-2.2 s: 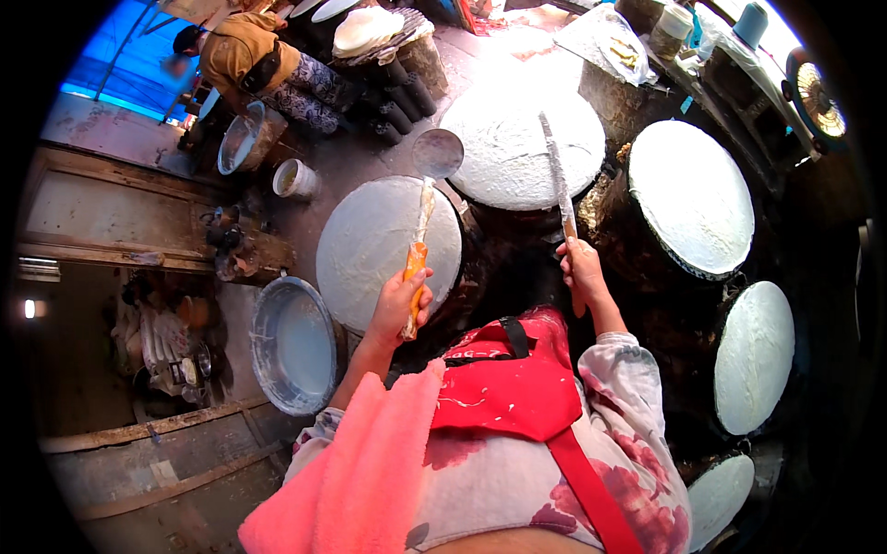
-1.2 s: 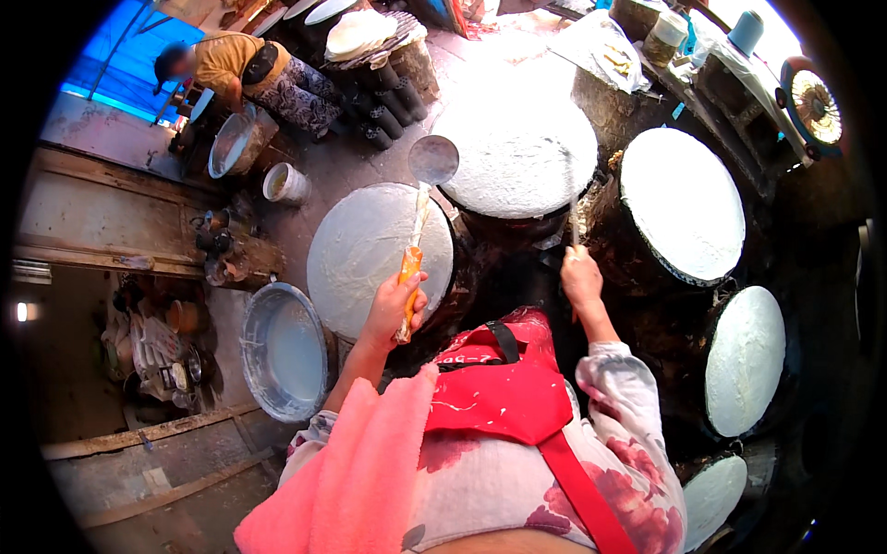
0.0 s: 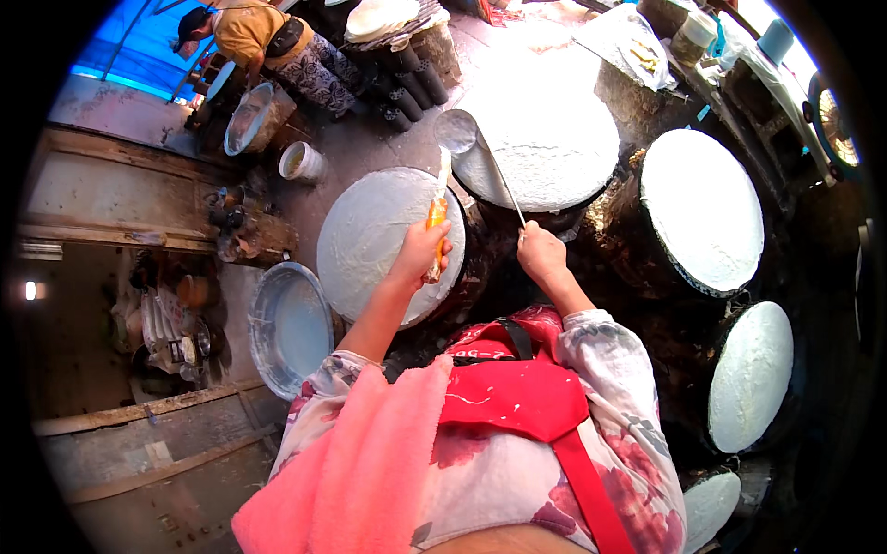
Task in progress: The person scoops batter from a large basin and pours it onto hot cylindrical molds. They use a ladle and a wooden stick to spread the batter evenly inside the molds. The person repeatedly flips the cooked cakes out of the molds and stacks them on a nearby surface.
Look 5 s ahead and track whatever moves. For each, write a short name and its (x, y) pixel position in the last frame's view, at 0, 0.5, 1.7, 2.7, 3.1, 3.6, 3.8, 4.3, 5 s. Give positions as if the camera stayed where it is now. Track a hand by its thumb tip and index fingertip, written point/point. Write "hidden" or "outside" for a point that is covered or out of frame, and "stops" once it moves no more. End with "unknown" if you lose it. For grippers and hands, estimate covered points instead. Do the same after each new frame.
metal ladle with orange handle: (441, 190) (432, 194) (296, 254) (476, 375) (569, 421) (605, 433) (615, 429) (626, 445) (634, 447)
long flat wooden spreading stick: (507, 191) (485, 200) (555, 208) (658, 481) outside outside outside outside (612, 551)
large round thin cooked cake: (708, 508) (708, 508) (708, 508) (708, 508) (683, 546) outside outside outside outside
left hand: (448, 222)/(447, 230) (436, 226)/(445, 231) (293, 285)/(308, 282) (437, 385)/(448, 393) (527, 429)/(534, 437) (567, 442)/(571, 445) (578, 436)/(579, 439) (598, 440)/(596, 444) (598, 445)/(597, 449)
right hand: (530, 227)/(538, 235) (489, 232)/(491, 244) (555, 249)/(564, 255) (616, 492)/(613, 492) (649, 551)/(643, 550) outside outside outside outside

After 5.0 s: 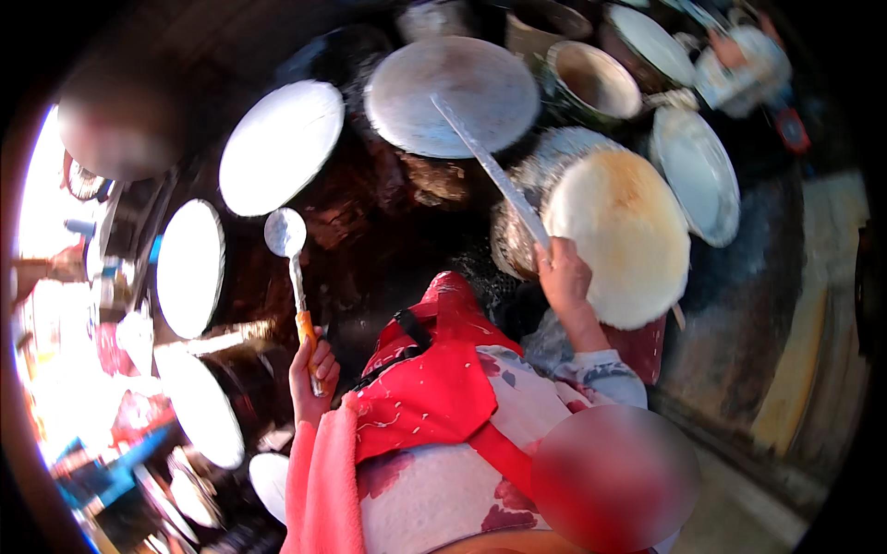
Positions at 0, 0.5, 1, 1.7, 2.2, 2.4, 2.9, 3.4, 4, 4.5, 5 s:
metal ladle with orange handle: (299, 299) (337, 523) (440, 538) (452, 553) outside outside outside (244, 418) (455, 80) (474, 88) (439, 61)
long flat wooden spreading stick: (502, 180) (358, 355) (384, 404) (396, 435) (394, 464) (394, 455) (390, 397) (408, 267) (522, 162) (492, 153) (485, 116)
left hand: (305, 342)/(317, 334) (367, 521)/(368, 511) (456, 533)/(461, 535) (470, 553)/(468, 553) outside outside outside (271, 443)/(283, 430) (447, 107)/(455, 114) (452, 120)/(452, 103) (422, 95)/(421, 72)
right hand: (534, 252)/(547, 250) (394, 332)/(405, 317) (410, 377)/(415, 363) (415, 412)/(419, 402) (408, 430)/(408, 417) (409, 422)/(410, 408) (440, 380)/(450, 369) (453, 304)/(457, 308) (518, 188)/(512, 193) (479, 168)/(482, 171) (467, 147)/(477, 144)

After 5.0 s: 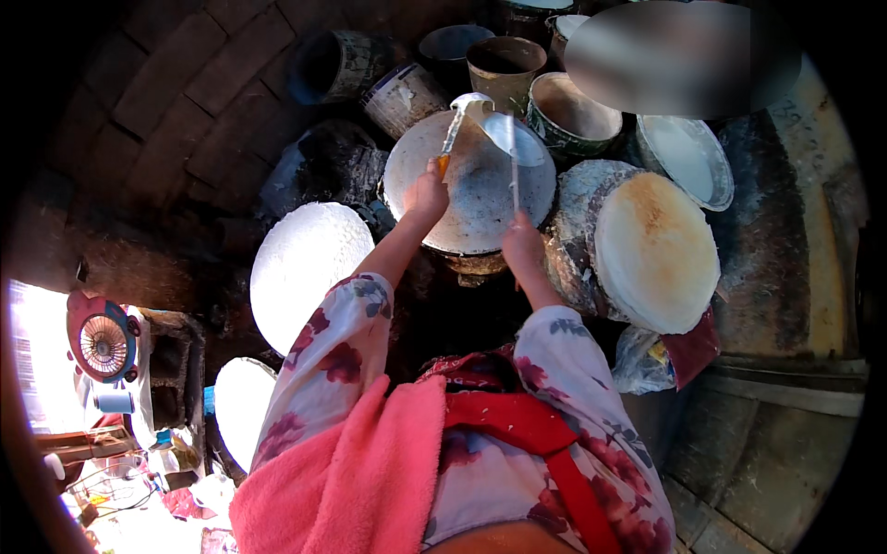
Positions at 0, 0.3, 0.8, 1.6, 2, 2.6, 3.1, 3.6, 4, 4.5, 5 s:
metal ladle with orange handle: (448, 145) (428, 149) (392, 180) (387, 212) (397, 199) (356, 276) (367, 284) (374, 297) (393, 279) (400, 284) (377, 292)
long flat wooden spreading stick: (516, 191) (497, 176) (527, 169) (486, 164) (475, 165) (483, 139) (468, 163) (460, 184) (519, 194) (531, 195) (482, 272)
left hand: (445, 187)/(433, 161) (426, 193)/(410, 167) (403, 224)/(380, 200) (405, 266)/(376, 246) (417, 241)/(405, 235) (379, 311)/(382, 313) (384, 320)/(389, 319) (395, 331)/(396, 330) (414, 319)/(409, 319) (418, 335)/(396, 321) (400, 350)/(379, 324)
right hand: (511, 229)/(517, 221) (503, 220)/(508, 206) (525, 210)/(529, 194) (516, 191)/(511, 174) (514, 189)/(505, 173) (519, 173)/(506, 158) (512, 178)/(497, 167) (518, 183)/(507, 181) (568, 204)/(553, 195) (568, 239)/(560, 226) (499, 306)/(493, 300)

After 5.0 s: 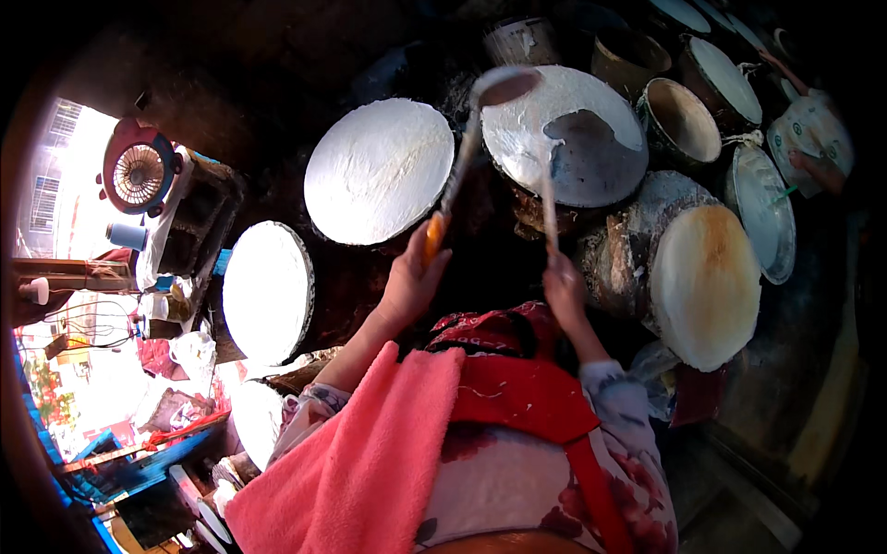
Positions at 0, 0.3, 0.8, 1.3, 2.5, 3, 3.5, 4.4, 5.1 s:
metal ladle with orange handle: (449, 191) (403, 198) (429, 202) (464, 189) (467, 191) (498, 181) (492, 184) (494, 158) (496, 161)
long flat wooden spreading stick: (550, 222) (555, 226) (555, 227) (608, 221) (630, 190) (625, 186) (604, 167) (610, 182) (537, 190)
left hand: (448, 256)/(437, 223) (406, 252)/(406, 236) (422, 249)/(429, 247) (454, 232)/(461, 229) (461, 235)/(468, 234) (482, 218)/(489, 223) (482, 218)/(486, 226) (492, 185)/(489, 195) (491, 187)/(500, 194)
right hand: (553, 260)/(549, 253) (550, 261)/(542, 259) (561, 276)/(557, 273) (605, 279)/(597, 279) (627, 213)/(626, 208) (621, 222)/(620, 225) (614, 195)/(613, 196) (588, 214)/(587, 219) (539, 226)/(544, 232)

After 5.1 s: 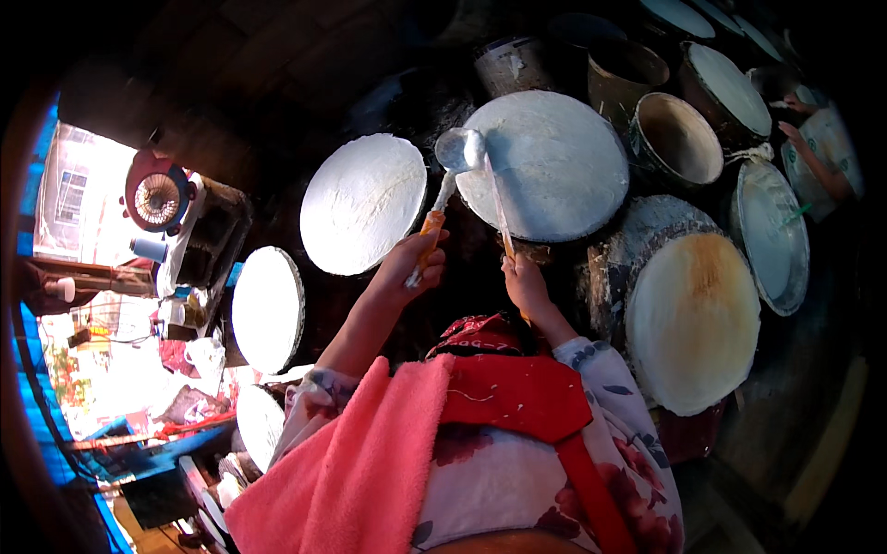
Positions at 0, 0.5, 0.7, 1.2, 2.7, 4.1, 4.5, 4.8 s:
metal ladle with orange handle: (439, 205) (345, 227) (321, 294) (336, 454) outside (412, 538) outside outside
long flat wooden spreading stick: (503, 224) (537, 202) (551, 208) (557, 231) (334, 415) (406, 478) (423, 513) outside
left hand: (431, 232)/(446, 236) (338, 273)/(364, 251) (326, 339)/(346, 314) (357, 475)/(363, 462) outside/(348, 548) (436, 530)/(435, 528) outside/(451, 551) outside
right hand: (504, 261)/(510, 266) (532, 217)/(537, 223) (557, 246)/(565, 252) (563, 256)/(567, 255) (350, 386)/(353, 375) (435, 461)/(436, 448) (447, 496)/(451, 485) (439, 531)/(438, 519)

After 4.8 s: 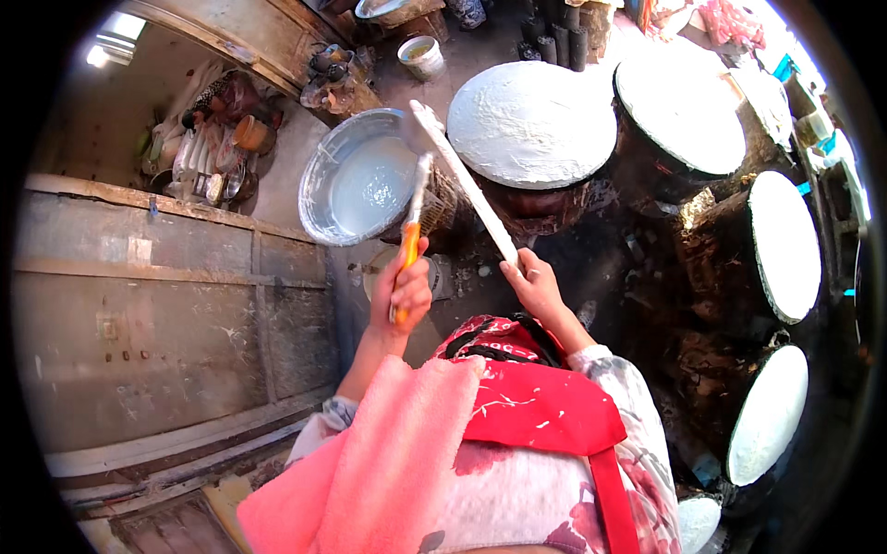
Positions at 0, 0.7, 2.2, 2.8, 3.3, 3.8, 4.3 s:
metal ladle with orange handle: (414, 212) (393, 225) (388, 242) (383, 247) (378, 247) (371, 266) (369, 252)
long flat wooden spreading stick: (478, 202) (533, 217) (542, 219) (570, 218) (567, 145) (548, 108) (550, 154)
left hand: (403, 253)/(429, 243) (383, 259)/(401, 252) (383, 267)/(398, 263) (382, 271)/(394, 268) (378, 272)/(391, 269) (375, 290)/(386, 283) (375, 277)/(385, 272)
right hand: (507, 267)/(522, 272) (544, 271)/(555, 279) (562, 266)/(570, 274) (580, 264)/(593, 273) (580, 177)/(575, 171) (575, 143)/(570, 116) (586, 199)/(589, 180)

